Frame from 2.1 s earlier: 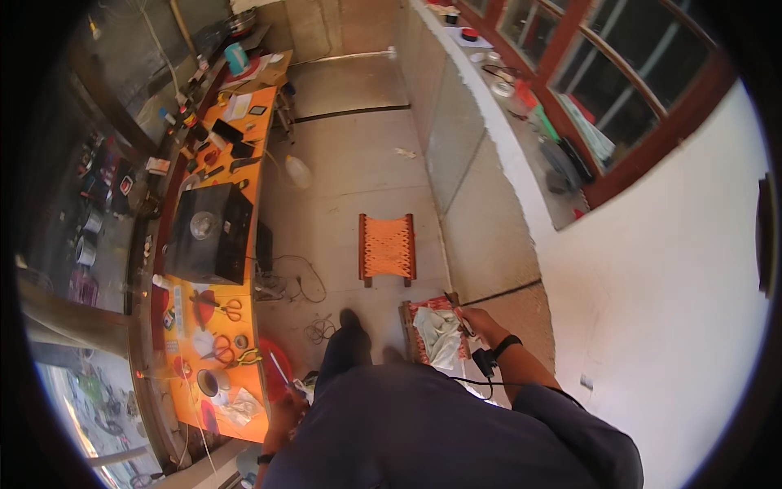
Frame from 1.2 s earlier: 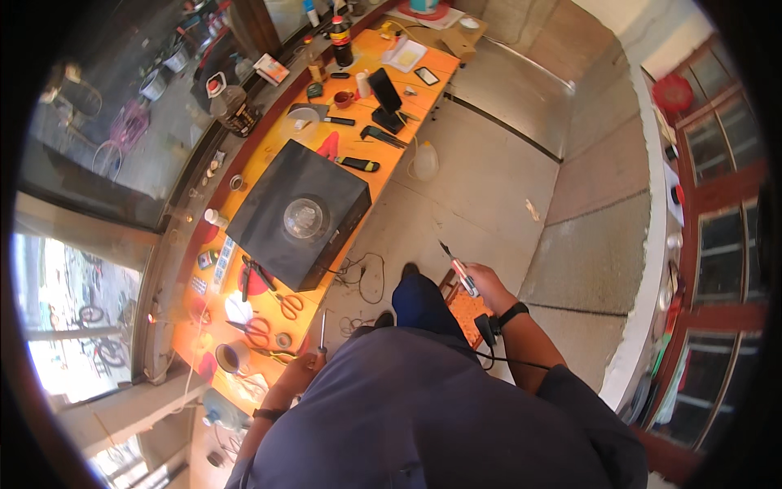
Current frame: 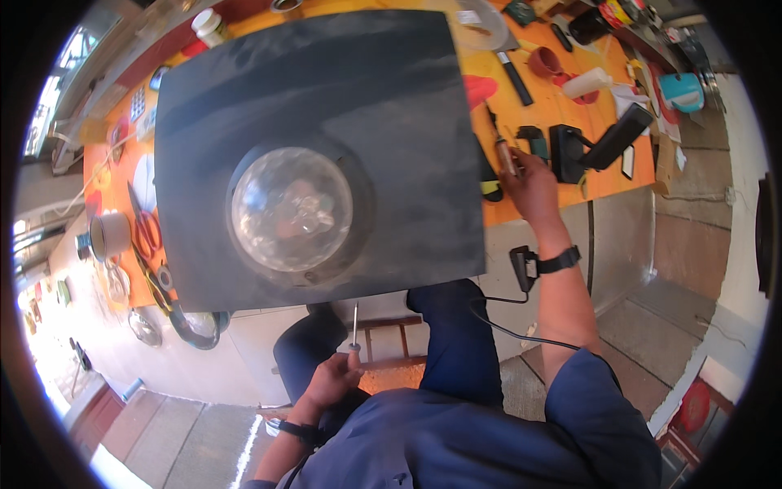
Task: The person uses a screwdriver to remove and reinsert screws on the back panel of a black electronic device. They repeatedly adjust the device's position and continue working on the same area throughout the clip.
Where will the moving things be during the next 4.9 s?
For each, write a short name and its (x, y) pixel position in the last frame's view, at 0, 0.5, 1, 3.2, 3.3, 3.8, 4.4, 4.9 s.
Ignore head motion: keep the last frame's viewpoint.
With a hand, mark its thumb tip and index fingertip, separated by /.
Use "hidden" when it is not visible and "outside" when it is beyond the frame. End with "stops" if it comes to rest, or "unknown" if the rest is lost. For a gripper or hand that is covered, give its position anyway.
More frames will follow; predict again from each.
orange-handled screwdriver: (354, 347) (351, 311) (330, 331) (256, 348) (257, 348) (251, 346) stops
slim tool with silver-red handle and black tip: (503, 149) (501, 201) (495, 261) stops
left hand: (358, 371)/(353, 366) (358, 332)/(355, 328) (334, 351)/(338, 342) (281, 365)/(258, 371) (278, 365)/(260, 371) (273, 368)/(258, 373) (276, 369)/(256, 375) (277, 372)/(251, 374)
right hand: (505, 170)/(510, 150) (523, 158)/(531, 135) (446, 260)/(450, 239) (267, 339)/(243, 335) (266, 338)/(243, 336) (260, 333)/(234, 329) stops

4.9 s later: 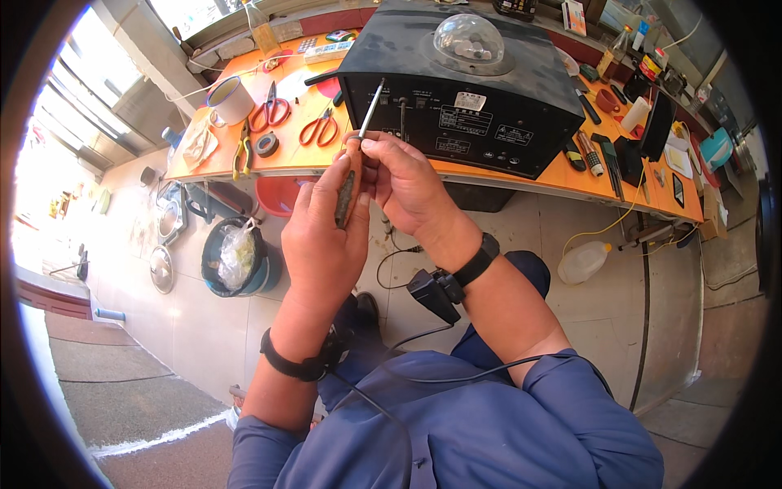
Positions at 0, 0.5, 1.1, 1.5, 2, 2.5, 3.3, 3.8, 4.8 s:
left hand: (361, 199)/(345, 158) (361, 196)/(351, 152) (369, 180)/(354, 136) (359, 168)/(341, 142) (348, 163)/(336, 138) (324, 158)/(353, 145) (354, 162)/(341, 149) (353, 162)/(346, 146) (360, 169)/(339, 143)
right hand: (372, 141)/(349, 136) (443, 115)/(427, 106) (538, 68)/(556, 65) stops

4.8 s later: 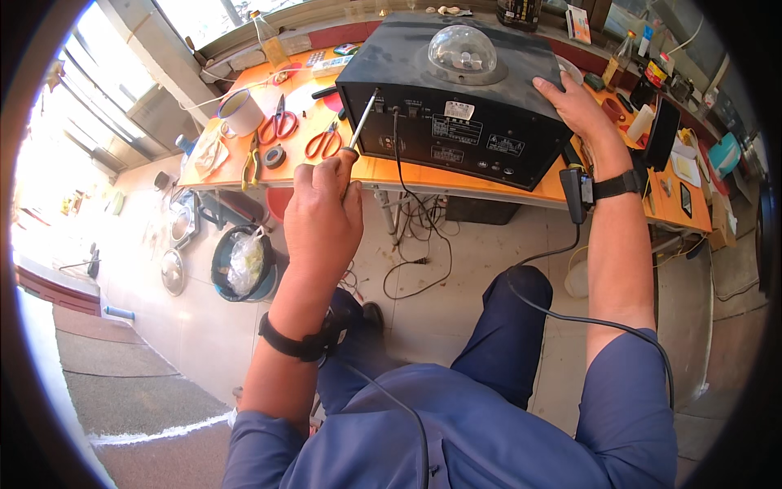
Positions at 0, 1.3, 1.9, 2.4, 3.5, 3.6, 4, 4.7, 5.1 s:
left hand: (357, 184)/(337, 158) (353, 188)/(337, 165) (360, 179)/(350, 167) (345, 164)/(346, 159) (347, 176)/(347, 162) (338, 166)/(348, 156) (358, 181)/(338, 169) (362, 188)/(335, 170) (350, 192)/(340, 182)
right hand: (537, 76)/(542, 76) (534, 77)/(541, 76) (536, 77)/(542, 78) (533, 79)/(550, 75) (531, 81)/(552, 73) (531, 81)/(551, 74) (541, 75)/(550, 74) (360, 140)/(349, 151) (359, 141)/(349, 154)

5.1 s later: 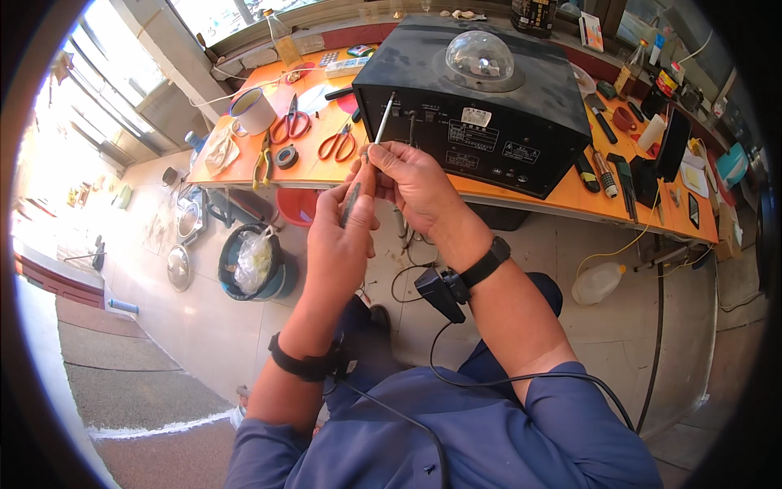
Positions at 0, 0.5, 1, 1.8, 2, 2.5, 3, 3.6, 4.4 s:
left hand: (365, 197)/(355, 186) (373, 200)/(348, 179) (373, 205)/(348, 177) (347, 189)/(355, 186) (349, 187)/(352, 183) (350, 182)/(354, 183) (347, 189)/(352, 186) (334, 176)/(339, 174) (342, 184)/(346, 180)
right hand: (375, 145)/(364, 158) (382, 143)/(364, 152) (379, 147)/(359, 150) (519, 76)/(532, 66) (521, 75)/(529, 67) (527, 75)/(527, 68) stops

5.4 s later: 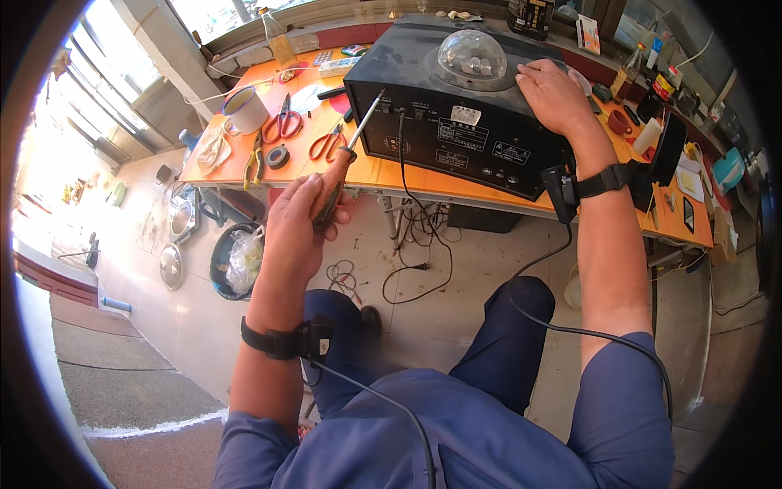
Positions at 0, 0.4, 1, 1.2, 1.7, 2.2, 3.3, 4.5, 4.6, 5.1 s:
orange-handled screwdriver: (346, 154) (346, 155) (417, 139) (499, 116) (564, 93) stops
left hand: (324, 175)/(333, 176) (314, 174)/(330, 173) (420, 184)/(408, 161) (488, 173)/(459, 132) (386, 98)/(373, 101) stops

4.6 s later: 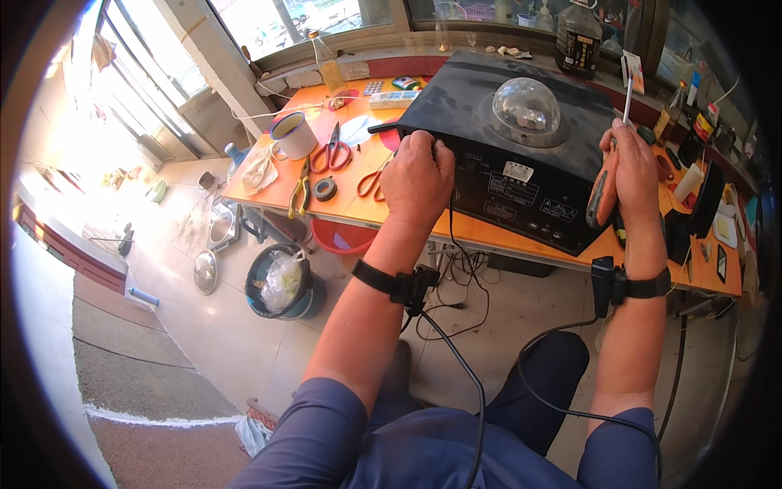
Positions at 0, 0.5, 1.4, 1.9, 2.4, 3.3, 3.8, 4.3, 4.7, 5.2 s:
orange-handled screwdriver: (616, 144) (616, 146) (617, 144) (617, 143) (617, 145) (618, 150) (594, 207) (483, 269) (488, 263) (484, 227)
left hand: (440, 144)/(429, 149) (440, 143)/(429, 148) (441, 142)/(429, 149) (440, 141)/(429, 153) (439, 139)/(430, 153) (337, 169)/(336, 173) (450, 298)/(450, 289) (475, 321)/(472, 309) (484, 316)/(464, 287) (480, 285)/(463, 247)
right hand: (618, 119)/(607, 144) (617, 120)/(606, 147) (618, 118)/(606, 144) (619, 118)/(606, 143) (618, 119)/(607, 144) (620, 120)/(610, 145) (599, 185)/(577, 207) (486, 253)/(467, 267) (498, 234)/(476, 245) (492, 198)/(469, 210)

